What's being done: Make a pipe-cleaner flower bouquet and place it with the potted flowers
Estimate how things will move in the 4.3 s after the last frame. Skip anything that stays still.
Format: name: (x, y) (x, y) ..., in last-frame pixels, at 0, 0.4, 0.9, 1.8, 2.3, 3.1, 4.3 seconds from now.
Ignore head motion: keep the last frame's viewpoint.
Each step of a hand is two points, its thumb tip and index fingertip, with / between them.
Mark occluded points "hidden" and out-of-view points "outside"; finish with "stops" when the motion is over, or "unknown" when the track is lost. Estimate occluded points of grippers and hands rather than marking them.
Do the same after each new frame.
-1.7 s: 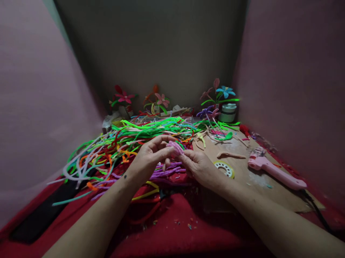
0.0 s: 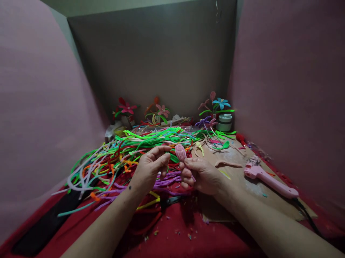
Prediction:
pink pipe-cleaner flower bud: (181, 153) (174, 159) (175, 164) (182, 139) (177, 152) stops
left hand: (171, 153)/(171, 150) (174, 156)/(175, 154) (173, 157)/(174, 156) (162, 162)/(159, 169) (159, 166)/(160, 169) (151, 167)/(153, 166) (160, 167)/(161, 170)
right hand: (183, 160)/(181, 167) (176, 165)/(177, 176) (175, 174)/(172, 176) (180, 148)/(180, 149) (176, 158)/(175, 161) stops

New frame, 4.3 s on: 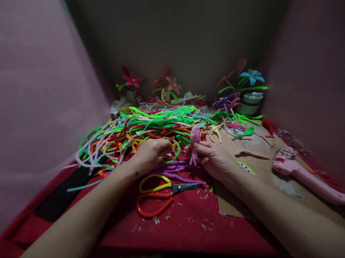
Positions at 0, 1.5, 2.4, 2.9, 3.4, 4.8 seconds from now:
pink pipe-cleaner flower bud: (195, 136) (243, 106) (229, 107) (209, 121) (230, 110) (226, 112)
thin dark green stem wire: hidden (197, 147) (201, 153) (201, 158) (188, 155) (194, 147)
left hand: (171, 151)/(171, 154) (201, 148)/(201, 156) (190, 164)/(206, 158) (191, 172)/(207, 168) (187, 159)/(193, 160) (192, 154)/(198, 153)
right hand: (193, 144)/(191, 145) (232, 116)/(230, 117) (215, 115)/(218, 121) (204, 127)/(206, 130) (219, 111)/(223, 115) (211, 115)/(215, 121)

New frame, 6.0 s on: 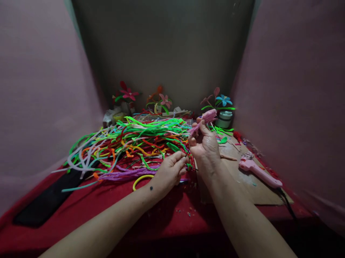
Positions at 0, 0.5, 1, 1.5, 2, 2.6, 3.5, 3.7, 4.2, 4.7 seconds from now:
pink pipe-cleaner flower bud: (209, 117) (198, 116) (193, 125) (189, 127) (185, 130) (184, 132) (182, 134) (182, 136) (178, 138) (180, 140)
thin dark green stem wire: (188, 153) (177, 146) (177, 146) (176, 149) (174, 161) (172, 179) hidden hidden hidden hidden
left hand: (190, 158)/(187, 164) (177, 152)/(178, 156) (177, 148)/(177, 156) (175, 152)/(177, 158) (174, 154)/(175, 158) (177, 152)/(176, 159) (173, 151)/(173, 159) (176, 148)/(180, 150) (177, 148)/(177, 153) (176, 149)/(172, 155)
right hand: (199, 117)/(197, 118) (192, 119)/(192, 120) (188, 131)/(187, 129) (187, 134)/(183, 132) (181, 137)/(177, 136) (179, 139)/(177, 142) (177, 140)/(176, 143) (176, 141)/(173, 143) (174, 145)/(168, 144) (173, 146)/(173, 146)

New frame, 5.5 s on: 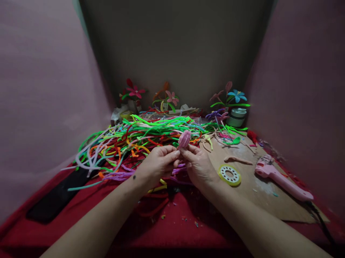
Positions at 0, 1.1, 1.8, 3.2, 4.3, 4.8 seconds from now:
pink pipe-cleaner flower bud: (184, 140) (191, 145) (191, 144) (177, 135) (174, 136) (171, 134)
thin dark green stem wire: hidden hidden hidden (166, 172) (165, 164) (163, 166)
yellow tape roll with white core: (230, 175) (230, 175) (230, 175) (202, 155) (187, 169) hidden
left hand: (183, 151)/(179, 159) (180, 153)/(183, 152) (180, 157)/(183, 156) (178, 145)/(183, 149) (175, 147)/(176, 151) (173, 145)/(176, 148)
right hand: (179, 147)/(178, 150) (180, 147)/(185, 152) (183, 150)/(189, 151) (205, 167)/(204, 138) (177, 154)/(176, 158) (185, 152)/(184, 155)

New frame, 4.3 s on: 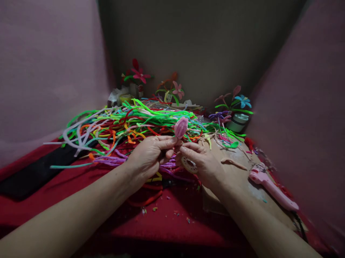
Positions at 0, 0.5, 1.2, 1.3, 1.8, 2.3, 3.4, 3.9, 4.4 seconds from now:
pink pipe-cleaner flower bud: (181, 128) (177, 125) (187, 133) (188, 133) (190, 134) (190, 135) (198, 135) (196, 136) (198, 132)
left hand: (179, 140)/(180, 143) (177, 138)/(180, 140) (189, 143)/(186, 149) (189, 144)/(187, 150) (186, 142)/(185, 150) (186, 142)/(180, 153) (184, 156)/(189, 149) (183, 156)/(189, 146) (186, 145)/(189, 144)
right hand: (181, 147)/(179, 152) (190, 146)/(188, 150) (186, 144)/(185, 150) (186, 144)/(185, 151) (185, 144)/(183, 148) (183, 148)/(181, 142) (189, 146)/(189, 143) (187, 146)/(187, 143) (187, 145)/(188, 140)

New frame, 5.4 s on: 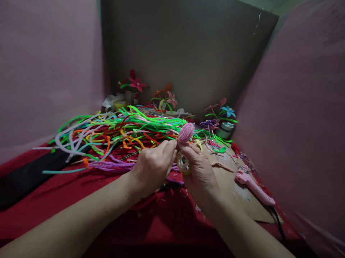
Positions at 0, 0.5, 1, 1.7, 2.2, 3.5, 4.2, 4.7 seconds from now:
left hand: (176, 153)/(177, 154) (179, 143)/(176, 149) (176, 147)/(175, 154) (180, 149)/(177, 160) (181, 149)/(177, 157) (180, 152)/(179, 155) (183, 149)/(181, 158) (180, 147)/(177, 155)

